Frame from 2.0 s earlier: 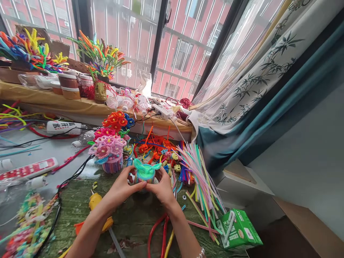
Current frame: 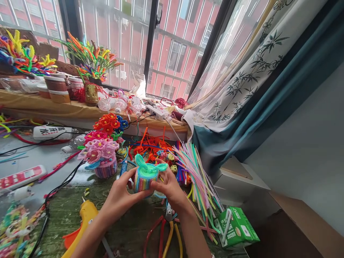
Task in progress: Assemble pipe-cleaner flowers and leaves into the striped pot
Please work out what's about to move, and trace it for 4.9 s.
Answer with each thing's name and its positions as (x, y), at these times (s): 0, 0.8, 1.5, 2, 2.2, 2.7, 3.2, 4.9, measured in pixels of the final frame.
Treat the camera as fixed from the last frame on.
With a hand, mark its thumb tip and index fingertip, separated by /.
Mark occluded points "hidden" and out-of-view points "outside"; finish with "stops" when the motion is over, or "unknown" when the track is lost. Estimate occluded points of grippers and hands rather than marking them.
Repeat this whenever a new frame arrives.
striped pot with green leaves: (146, 178) (137, 189) (137, 192) (137, 191) (136, 192) (137, 193) (135, 195) (137, 193)
yellow hot glue gun: (87, 220) (87, 220) (87, 220) (90, 231) (89, 230) (82, 233) (72, 238) (109, 232)
left hand: (148, 188)/(144, 171) (122, 186)/(132, 174) (121, 195)/(126, 184) (75, 257)/(70, 239) (73, 255)/(73, 232) unknown
right hand: (150, 184)/(153, 166) (131, 200)/(134, 180) (138, 203)/(139, 184) (140, 199)/(147, 170) (132, 202)/(137, 182) (128, 204)/(134, 185) (128, 205)/(133, 185) (152, 191)/(150, 191)

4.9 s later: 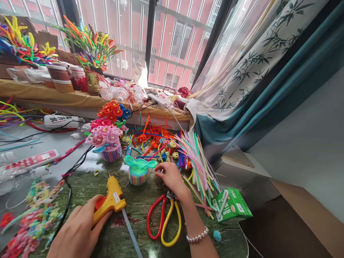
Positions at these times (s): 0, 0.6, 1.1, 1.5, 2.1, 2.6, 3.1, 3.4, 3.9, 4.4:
pink pipe-cleaner flower: hidden hidden (165, 132) (144, 141) (143, 140) (142, 142) (139, 147) (140, 146) (142, 143) (148, 135)
right hand: (154, 175)/(152, 174) (165, 148)/(167, 147) (158, 138)/(160, 145) (139, 151)/(142, 155) (134, 152)/(142, 151) (136, 152)/(143, 153) (135, 152)/(139, 157) (132, 157)/(137, 158) (136, 151)/(138, 153) (142, 143)/(143, 147)

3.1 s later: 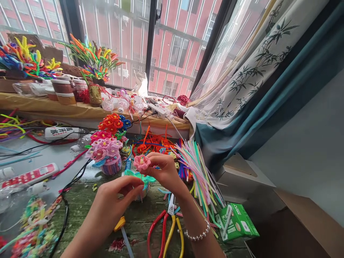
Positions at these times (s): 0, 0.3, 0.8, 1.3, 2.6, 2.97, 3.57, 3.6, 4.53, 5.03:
pink pipe-cleaner flower: (141, 163) (142, 162) (144, 158) (150, 150) (132, 152) (137, 163) (140, 165) (141, 166) (138, 167) (137, 169)
left hand: (145, 187)/(143, 190) (144, 186)/(142, 189) (143, 179)/(143, 181) (145, 184)/(146, 185) (142, 168)/(142, 171) (136, 170)/(137, 178) (142, 172)/(144, 174) (142, 172)/(144, 174) (140, 173)/(138, 178) (141, 174)/(138, 181)
right hand: (137, 171)/(141, 174) (134, 175)/(139, 174) (139, 168)/(140, 169) (144, 160)/(145, 162) (147, 163)/(143, 158) (143, 196)/(152, 159) (136, 197)/(152, 163) (136, 197)/(152, 163) (133, 200)/(151, 164) (135, 197)/(151, 165)

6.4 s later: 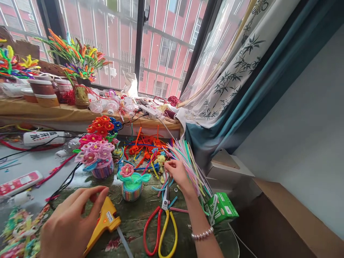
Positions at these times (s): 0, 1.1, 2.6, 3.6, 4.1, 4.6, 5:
pink pipe-cleaner flower: (127, 171) (127, 171) (127, 170) (119, 182) (123, 176) (119, 181) (119, 179)
yellow pipe-cleaner flower: (160, 161) (131, 211) (115, 192) (118, 198) stops
left hand: (107, 193)/(105, 190) (133, 209)/(134, 211) (116, 195)/(114, 194) stops
right hand: (161, 162)/(163, 167) (129, 225)/(134, 231) (128, 201)/(137, 178) (129, 205)/(134, 182) stops

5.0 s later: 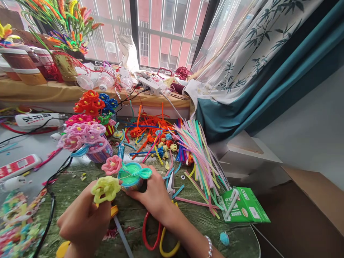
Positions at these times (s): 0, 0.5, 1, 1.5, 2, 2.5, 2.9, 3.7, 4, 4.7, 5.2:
striped pot with green leaves: (132, 178) (134, 179) (133, 181) (134, 181) (134, 179) (133, 181) (134, 180) (137, 182) stops
pink pipe-cleaner flower: (112, 166) (109, 166) (106, 174) (104, 170) (103, 169) (110, 159) (109, 158) (116, 152) (118, 151) (112, 153) (110, 155)
yellow pipe-cleaner flower: (105, 189) (101, 198) (93, 209) (107, 204) (109, 193) (112, 175) (110, 178) (127, 173) (133, 170) (135, 171) (133, 164)
left hand: (102, 185)/(105, 188) (122, 178)/(123, 177) (122, 183)/(124, 181) (126, 183)/(128, 181) (126, 181)/(125, 180) (125, 176)/(124, 177) (127, 176)/(124, 177) (117, 180)/(123, 189) (120, 176)/(125, 186) (119, 172)/(125, 179) (128, 170)/(126, 179)
right hand: (126, 193)/(130, 168) (127, 195)/(135, 172) (127, 196)/(136, 172) (126, 196)/(135, 172) stops

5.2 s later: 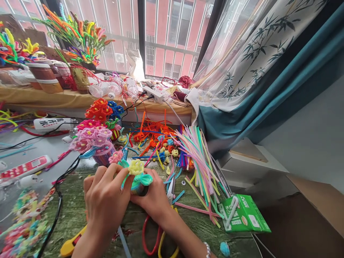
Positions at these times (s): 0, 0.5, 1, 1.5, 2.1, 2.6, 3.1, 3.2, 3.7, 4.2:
pink pipe-cleaner flower: (116, 158) (119, 156) (119, 155) (125, 165) (130, 158) (127, 163) (129, 166) (136, 163) (129, 168) (124, 170)
yellow pipe-cleaner flower: (136, 167) (122, 177) (136, 178) (143, 180) (144, 173) (146, 176) (146, 176) (148, 175) stops
left hand: (131, 172)/(128, 181) (126, 177)/(129, 183) (127, 172)/(124, 170) (128, 173)/(131, 175) (132, 169)/(134, 173) (131, 173)/(133, 175) (129, 175)/(130, 176) (130, 176)/(132, 176) (130, 175)/(131, 180) (129, 174)/(130, 178)

